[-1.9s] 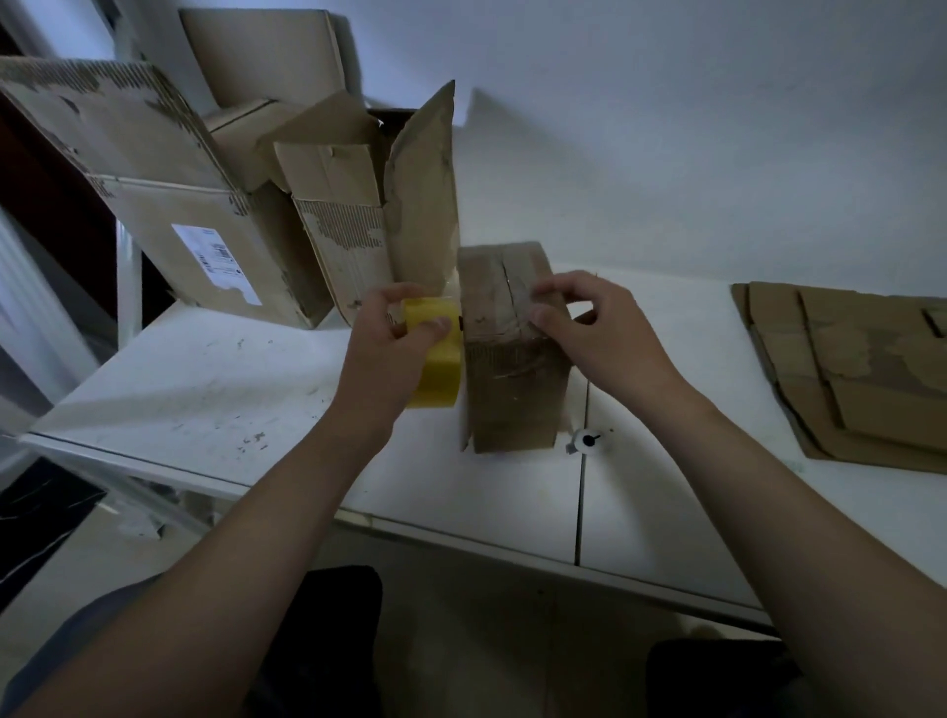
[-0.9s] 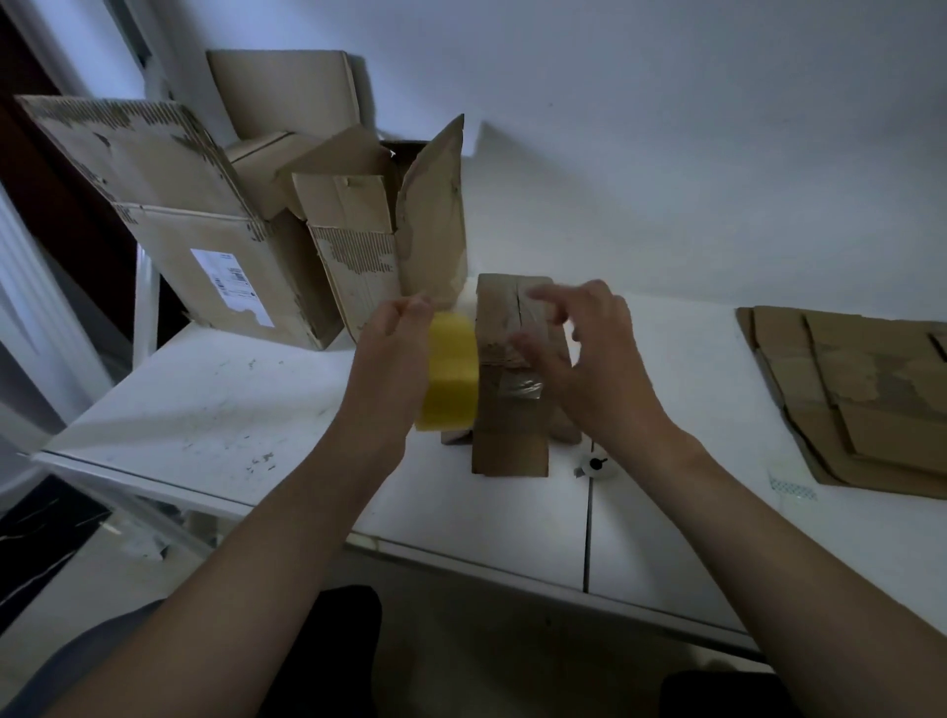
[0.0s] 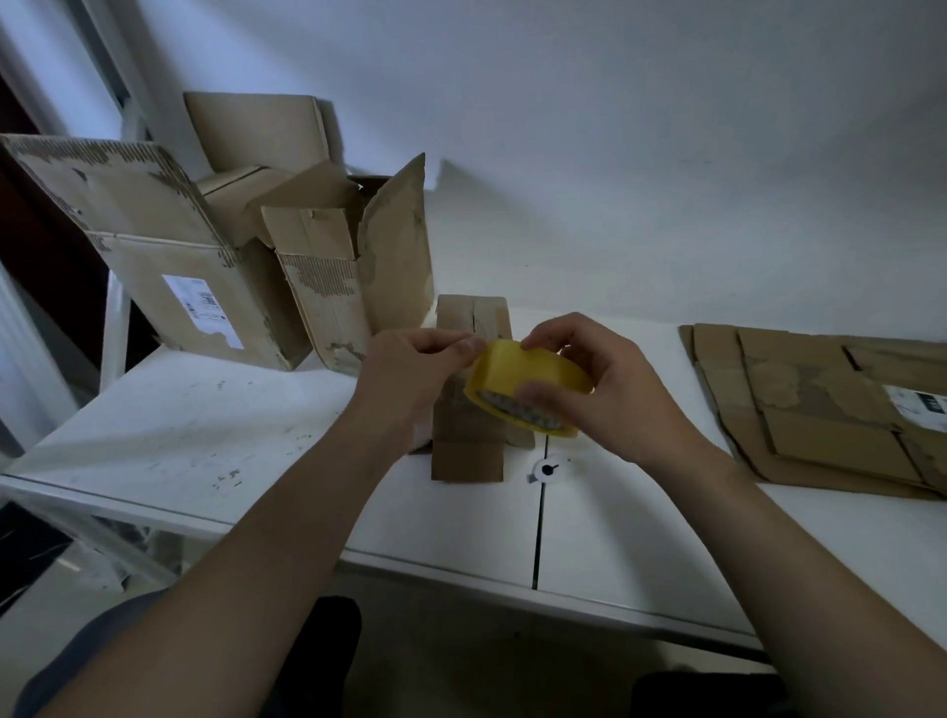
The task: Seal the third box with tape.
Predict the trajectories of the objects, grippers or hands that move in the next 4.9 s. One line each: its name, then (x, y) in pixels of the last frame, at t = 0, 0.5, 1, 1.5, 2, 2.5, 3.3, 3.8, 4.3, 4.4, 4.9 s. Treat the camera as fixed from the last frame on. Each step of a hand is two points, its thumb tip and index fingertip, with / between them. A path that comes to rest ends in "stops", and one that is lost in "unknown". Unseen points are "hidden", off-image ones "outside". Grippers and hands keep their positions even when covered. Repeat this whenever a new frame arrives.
small narrow cardboard box: (472, 385) (472, 385) (472, 385) (472, 385) (456, 383) (449, 389) (453, 394) (439, 382) (447, 367) (449, 365) (501, 357)
yellow tape roll: (528, 388) (591, 385) (557, 395) (538, 398) (509, 420) (504, 423) (504, 424) (493, 425) (480, 434) (479, 435) (481, 459)
left hand: (475, 337)/(478, 333) (397, 337)/(396, 336) (412, 366)/(411, 362) (425, 365)/(403, 350) (446, 356)/(409, 366) (405, 356)/(405, 383) (458, 412)/(414, 392) (382, 383)/(383, 388) (457, 395)/(376, 357) (458, 395)/(379, 357) (506, 394)/(471, 309)
right hand: (514, 385)/(525, 345) (575, 406)/(564, 372) (541, 412)/(525, 387) (520, 405)/(505, 383) (493, 428)/(479, 395) (494, 434)/(479, 400) (460, 421)/(498, 404) (465, 432)/(466, 390) (470, 444)/(471, 390) (468, 451)/(472, 403) (497, 417)/(488, 290)

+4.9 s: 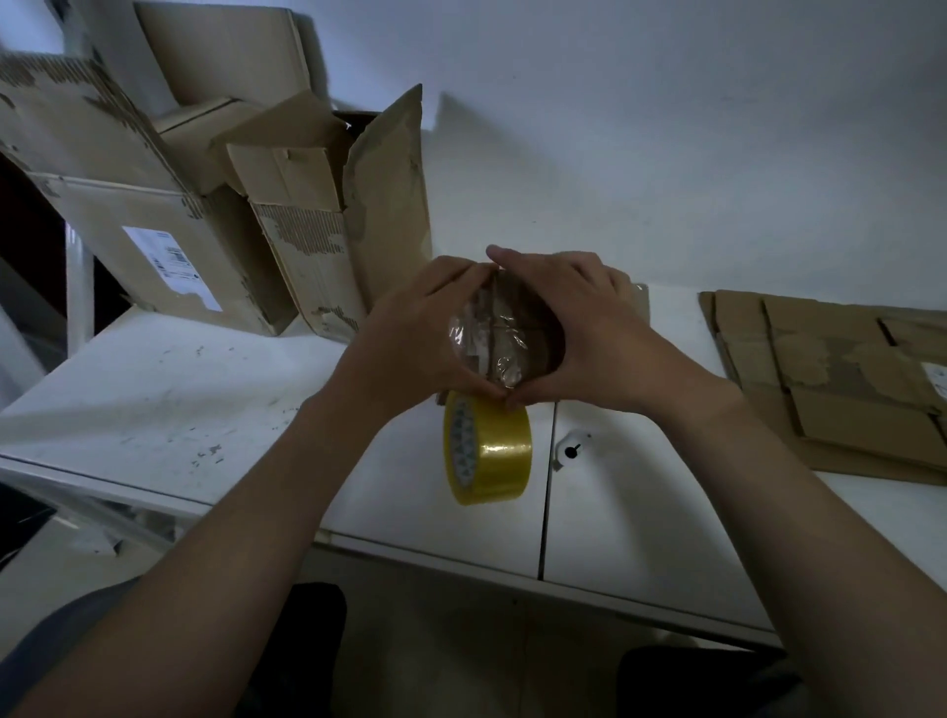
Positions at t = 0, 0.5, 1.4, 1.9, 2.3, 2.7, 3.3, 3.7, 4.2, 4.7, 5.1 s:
small narrow cardboard box: (511, 329) (539, 282) (492, 307) (485, 310) (481, 320) (493, 325) stops
yellow tape roll: (487, 447) (488, 355) (471, 362) (458, 401) (429, 422) (429, 419) (431, 423) (433, 420) (409, 417) (425, 429) (425, 419)
small white cutter: (573, 449) (573, 449) (573, 449) (573, 449) (573, 449) (572, 449) (526, 355) (512, 355) (540, 392) (571, 451) (578, 445)
left hand: (517, 374)/(477, 273) (525, 347)/(478, 273) (493, 343)/(468, 317) (493, 355)/(489, 345) (466, 362)/(478, 362) (471, 345)/(471, 350) (470, 345)/(457, 353) (469, 340)/(464, 347) (446, 345)/(443, 350) (461, 362)/(463, 368) (456, 349)/(452, 349)
right hand: (506, 399)/(498, 251) (526, 313)/(560, 223) (499, 318)/(512, 295) (488, 325)/(518, 293) (487, 326)/(510, 284) (580, 421)/(556, 406) (520, 354)/(520, 333) (505, 361)/(505, 347) (532, 399)/(545, 398) (568, 450)/(573, 441) (560, 303)/(563, 266)

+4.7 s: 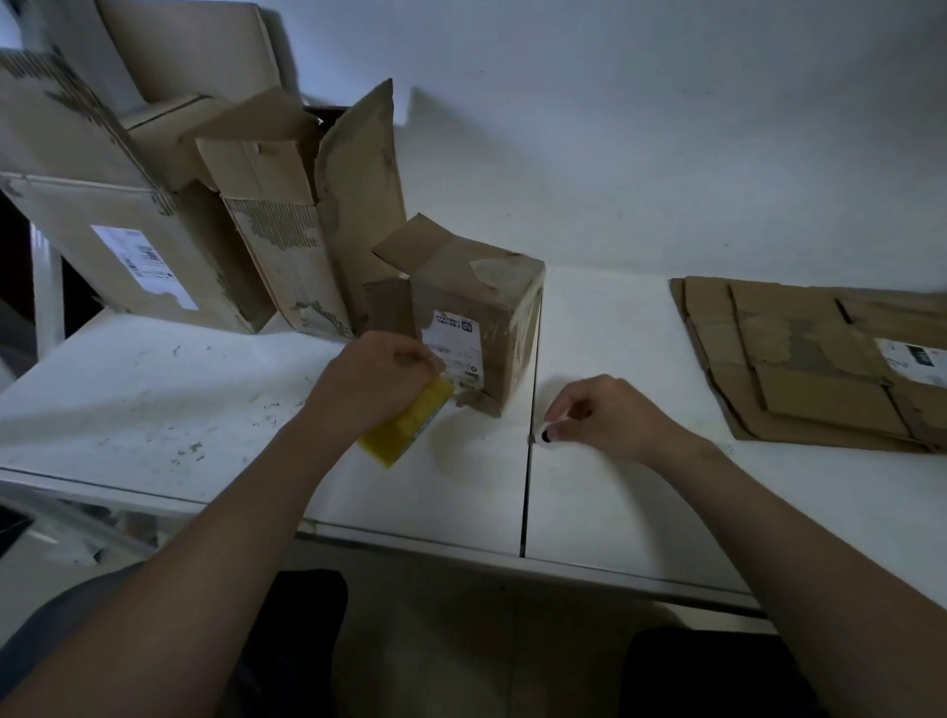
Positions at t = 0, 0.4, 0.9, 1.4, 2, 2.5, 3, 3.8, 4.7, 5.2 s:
small narrow cardboard box: (471, 317) (471, 317) (458, 312) (468, 318) (484, 294) (445, 303) (429, 265) stops
yellow tape roll: (405, 416) (407, 407) (388, 413) (382, 357) (413, 329) (355, 386) (365, 389) (479, 410) stops
left hand: (438, 350)/(441, 356) (433, 337)/(429, 338) (409, 338)/(407, 340) (384, 302)/(370, 282) (419, 297)/(402, 261) (372, 349)/(359, 322) (366, 336)/(363, 321) (494, 366)/(491, 343) (475, 354)/(466, 336) (474, 347)/(466, 342)
right hand: (545, 433)/(550, 424) (531, 288)/(534, 253) (465, 346)/(475, 272) (485, 289)/(480, 287) (510, 344)/(495, 276) (469, 357)/(450, 309) (445, 325)/(447, 275) (505, 341)/(503, 343) (482, 341)/(484, 345) (483, 340)/(489, 319)

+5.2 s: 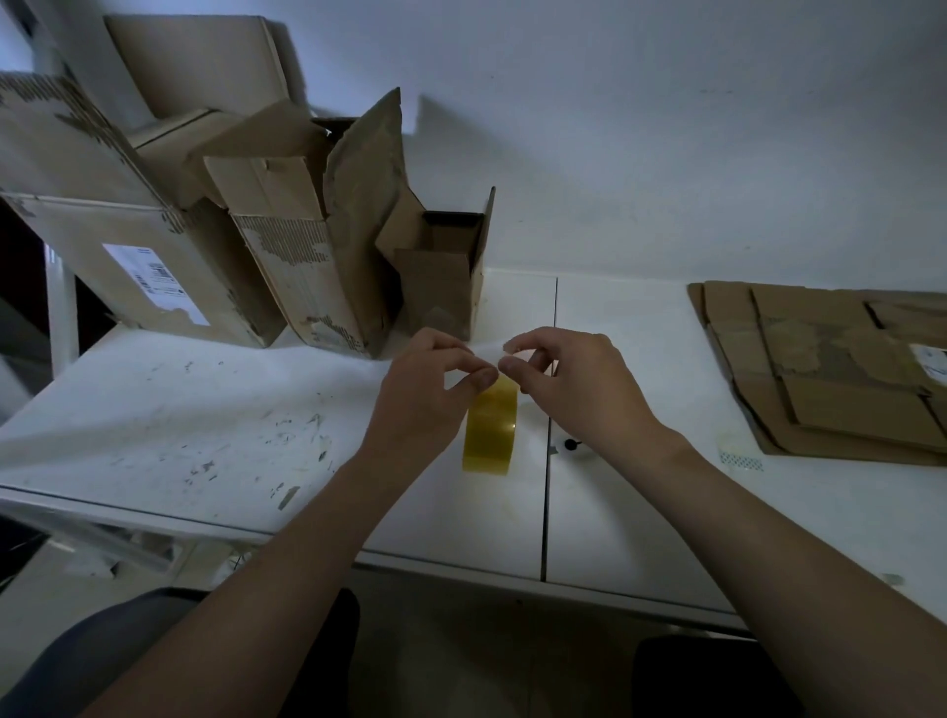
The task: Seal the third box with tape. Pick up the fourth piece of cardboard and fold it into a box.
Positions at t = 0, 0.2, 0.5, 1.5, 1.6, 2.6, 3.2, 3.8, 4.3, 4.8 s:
yellow tape roll: (490, 423) (486, 426) (487, 428) (491, 443) (463, 415) (360, 402) stops
cardboard box with serrated flaps and white label: (869, 366) (869, 366) (869, 366) (869, 366) (869, 366) (869, 366) (862, 371) (838, 317) (604, 287) (584, 317)
left hand: (490, 364)/(481, 358) (483, 363)/(477, 359) (484, 366)/(482, 360) (489, 386)/(475, 371) (474, 390)/(454, 352) (704, 414)/(703, 375) (880, 434)/(877, 386) (826, 282)/(806, 287) (540, 242)/(538, 270) (510, 253)/(514, 261)
right hand: (499, 357)/(505, 334) (512, 359)/(536, 345) (493, 379)/(490, 357) (486, 384)/(500, 377) (489, 377)/(499, 362) (824, 454)/(826, 425) outside (939, 401)/(941, 379) (747, 274)/(750, 268) (712, 267)/(706, 249)

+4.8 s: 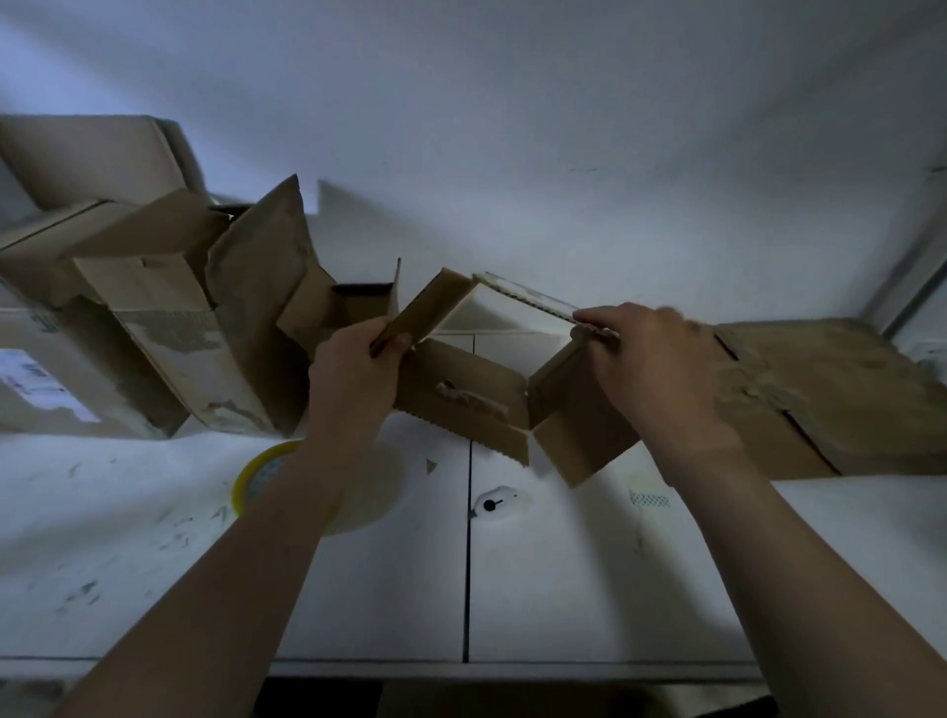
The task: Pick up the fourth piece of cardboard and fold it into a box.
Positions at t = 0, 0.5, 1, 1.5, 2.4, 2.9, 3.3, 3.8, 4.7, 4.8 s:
cardboard box with serrated flaps and white label: (503, 370) (530, 356) (543, 344) (537, 334) (530, 329) (544, 319) (537, 319) (546, 323) (564, 343) (565, 346)
left hand: (402, 329)/(409, 335) (428, 328)/(423, 301) (464, 349)/(467, 315) (451, 376)/(466, 316) (412, 328)/(412, 280) (427, 328)/(433, 279) (447, 328)/(412, 267) (524, 332)/(553, 333) (531, 513)/(517, 480) (515, 518)/(511, 487)
right hand: (584, 329)/(578, 312) (608, 315)/(612, 342) (625, 299)/(608, 318) (639, 296)/(623, 324) (648, 403)/(657, 277) (629, 348)/(684, 259) (601, 343)/(624, 260) (574, 339)/(569, 312) (563, 397)/(581, 340) (572, 403)/(585, 348)

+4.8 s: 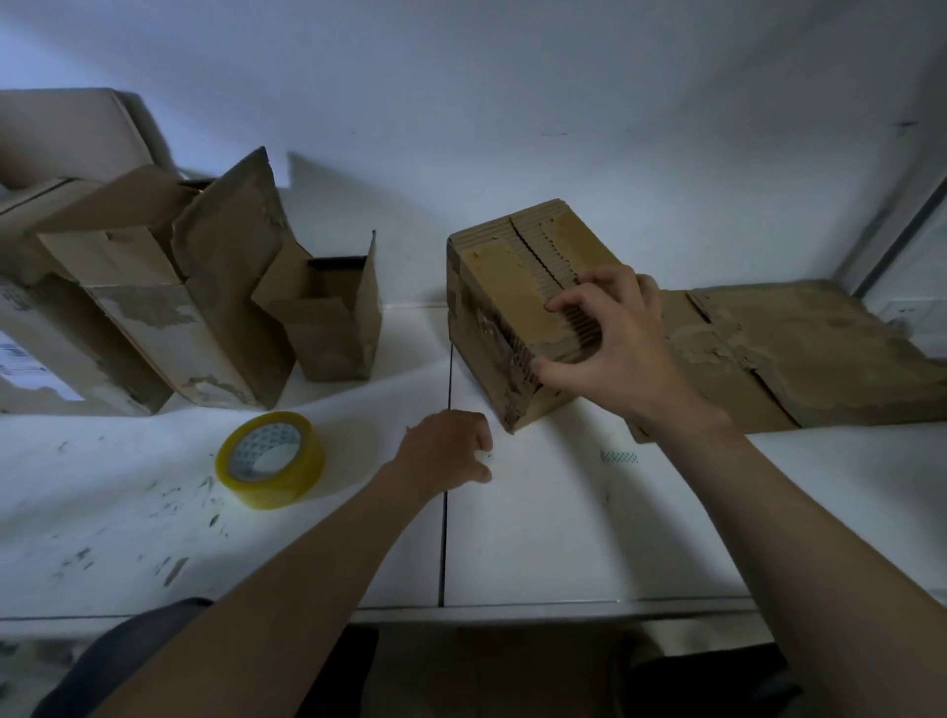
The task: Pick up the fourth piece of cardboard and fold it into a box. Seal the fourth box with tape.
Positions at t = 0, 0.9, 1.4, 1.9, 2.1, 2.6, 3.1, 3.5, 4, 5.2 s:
yellow tape roll: (269, 459) (269, 459) (269, 459) (269, 459) (263, 467) (335, 354) (474, 262) (525, 254) (499, 261) (535, 313)
small white cutter: (482, 457) (384, 460) stops
cardboard box with serrated flaps and white label: (536, 311) (469, 340) (505, 372) (498, 386) stops
left hand: (490, 477)/(486, 449) (386, 288)/(392, 275) (430, 345)/(427, 328) (412, 369)/(415, 369) (337, 429)/(312, 401) (348, 351)/(345, 309) (455, 254)/(458, 220) (511, 264)/(493, 257) (436, 238)/(435, 259) (376, 329)/(381, 330)
right hand: (533, 361)/(548, 308) (509, 396)/(506, 337) (540, 401)/(511, 359) (460, 410)/(460, 354) (447, 397)/(454, 362) (462, 377)/(461, 349) (491, 320)/(492, 288) (519, 269)/(512, 252) (501, 307)/(528, 221) (565, 311)/(511, 283)

